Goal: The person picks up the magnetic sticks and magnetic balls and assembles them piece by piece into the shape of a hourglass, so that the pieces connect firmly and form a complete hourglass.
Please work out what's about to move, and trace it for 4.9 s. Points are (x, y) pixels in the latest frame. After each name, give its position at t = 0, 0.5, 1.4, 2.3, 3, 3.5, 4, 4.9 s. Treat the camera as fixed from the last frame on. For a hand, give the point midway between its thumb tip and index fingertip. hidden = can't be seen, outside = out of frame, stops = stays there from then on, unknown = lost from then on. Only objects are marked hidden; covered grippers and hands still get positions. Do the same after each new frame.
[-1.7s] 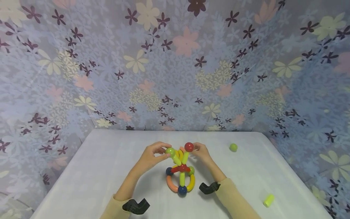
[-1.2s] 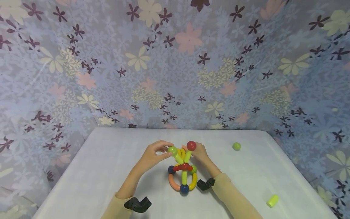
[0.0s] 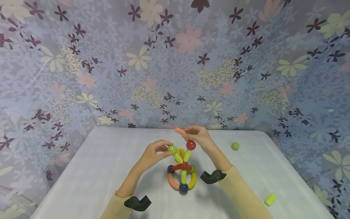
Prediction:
salmon curved magnetic stick: (181, 132) (180, 140) (179, 142) (177, 144) stops
short lime magnetic stick: (271, 200) (271, 200) (271, 200) (271, 200) (271, 200) (271, 200) (270, 201) (254, 178)
right hand: (187, 133) (184, 139) (184, 139) (189, 141) (193, 141) (238, 165) (274, 188) (255, 171)

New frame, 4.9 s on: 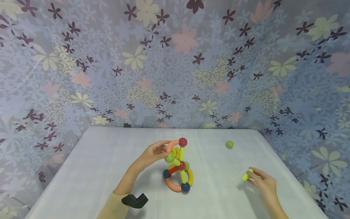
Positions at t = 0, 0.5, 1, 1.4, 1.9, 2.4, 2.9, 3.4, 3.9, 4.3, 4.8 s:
short lime magnetic stick: (247, 175) (208, 161) (190, 158) (189, 158) stops
green magnetic ball: (230, 145) (230, 145) (230, 145) (230, 145) (230, 145) (230, 145) (230, 145) (229, 145) (216, 142) (201, 147) (194, 154)
right hand: (249, 168) (212, 157) (193, 155) (191, 155) (197, 154) (224, 140) (231, 139) (231, 142) (219, 140) (204, 143) (196, 151)

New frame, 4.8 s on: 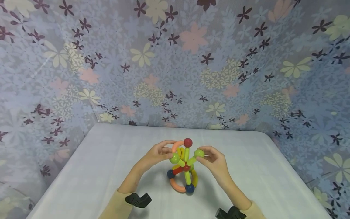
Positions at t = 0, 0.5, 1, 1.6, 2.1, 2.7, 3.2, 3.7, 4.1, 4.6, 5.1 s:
yellow curved magnetic stick: (183, 152) (183, 152) (183, 152) (183, 152) (183, 152) (188, 150) (193, 149) (200, 140) (199, 139) (199, 142) (200, 145)
right hand: (201, 152) (202, 152) (201, 152) (206, 143) (191, 149) (191, 152) (200, 149) (204, 138) (202, 138) (202, 141) (202, 143)

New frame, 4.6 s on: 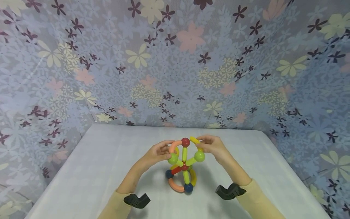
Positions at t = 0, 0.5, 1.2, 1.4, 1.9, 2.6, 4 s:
multicolored magnetic stick-and-ball structure: (183, 168) (183, 169) (183, 168) (183, 168) (183, 169) (184, 168) (190, 178)
salmon curved magnetic stick: (174, 144) (174, 145) (173, 145) (173, 145) (171, 148) (169, 152) (173, 163)
short lime magnetic stick: (191, 161) (191, 161) (192, 164) (192, 163) (192, 162) (192, 158) (198, 167)
green magnetic ball: (199, 156) (199, 156) (202, 160) (202, 159) (201, 157) (199, 150) (209, 159)
yellow curved magnetic stick: (197, 142) (198, 145) (198, 146) (198, 146) (195, 145) (189, 142) (198, 151)
left hand: (179, 147) (178, 148) (178, 147) (178, 147) (177, 148) (176, 153) (180, 163)
right hand: (200, 141) (200, 143) (203, 146) (205, 153) (203, 151) (199, 146) unknown

